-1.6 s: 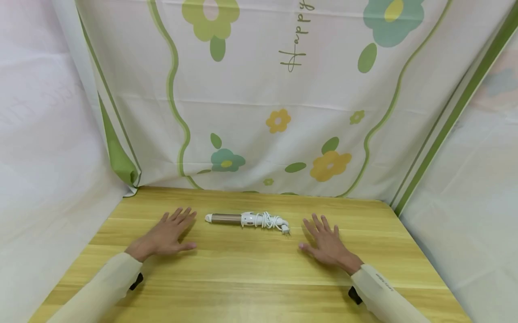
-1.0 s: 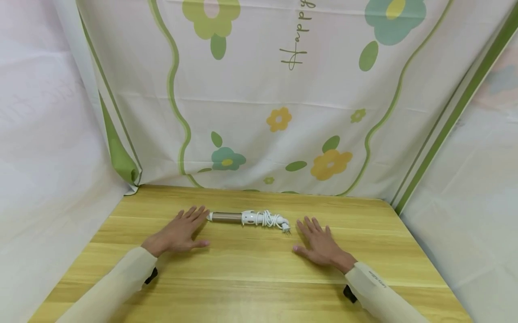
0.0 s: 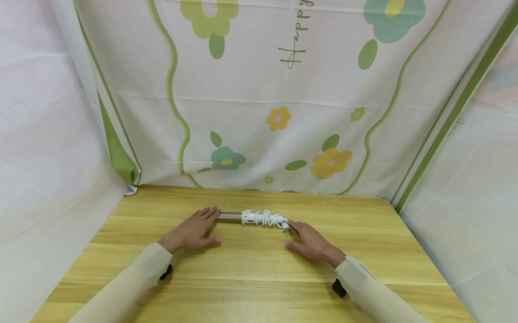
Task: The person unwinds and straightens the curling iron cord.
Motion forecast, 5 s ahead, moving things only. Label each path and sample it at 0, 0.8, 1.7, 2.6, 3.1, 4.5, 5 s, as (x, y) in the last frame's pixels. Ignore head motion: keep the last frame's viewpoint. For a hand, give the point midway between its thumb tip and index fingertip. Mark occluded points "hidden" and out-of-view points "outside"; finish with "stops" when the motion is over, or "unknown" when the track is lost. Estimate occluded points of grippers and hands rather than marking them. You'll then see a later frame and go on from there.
right hand: (287, 233) (281, 224) (282, 225) (283, 230) (285, 229) (289, 232) (289, 232)

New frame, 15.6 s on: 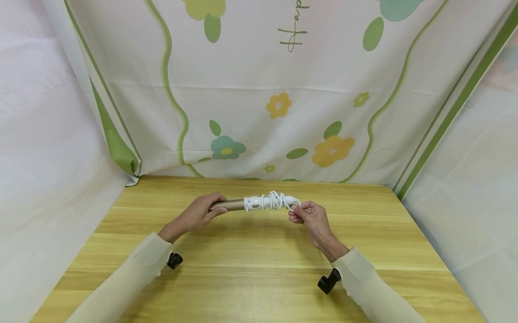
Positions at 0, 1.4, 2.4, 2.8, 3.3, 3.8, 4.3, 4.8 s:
left hand: (227, 209) (225, 209) (224, 212) (223, 213) (221, 212) (217, 209) stops
right hand: (296, 209) (297, 206) (292, 212) (293, 211) (295, 211) (297, 219) (296, 223) (297, 230)

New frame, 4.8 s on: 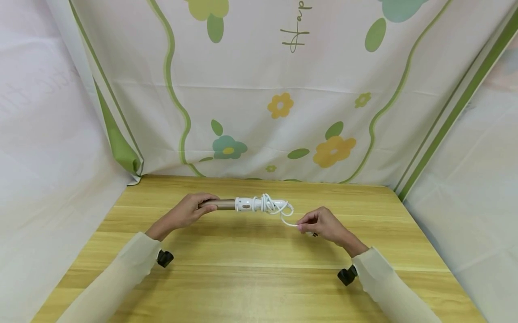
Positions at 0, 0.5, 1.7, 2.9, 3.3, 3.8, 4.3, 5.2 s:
white and gold curling iron with cord: (241, 205) (243, 207) (239, 208) (238, 202) (239, 209) (238, 209) (234, 208) (231, 199)
right hand: (298, 230) (299, 218) (314, 201) (307, 228) (310, 210) (319, 202) (326, 201) (333, 215)

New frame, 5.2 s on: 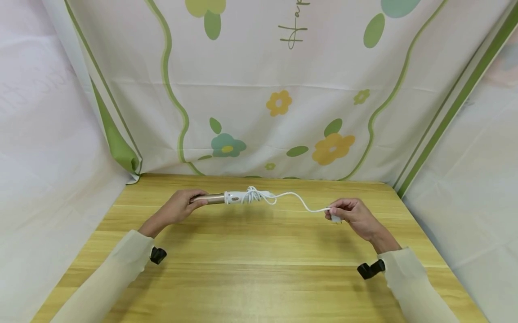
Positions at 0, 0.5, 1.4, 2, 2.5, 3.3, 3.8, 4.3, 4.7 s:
right hand: (332, 212) (332, 223) (322, 241) (322, 244) (323, 240) (322, 238) (313, 235) (299, 234) (283, 221)

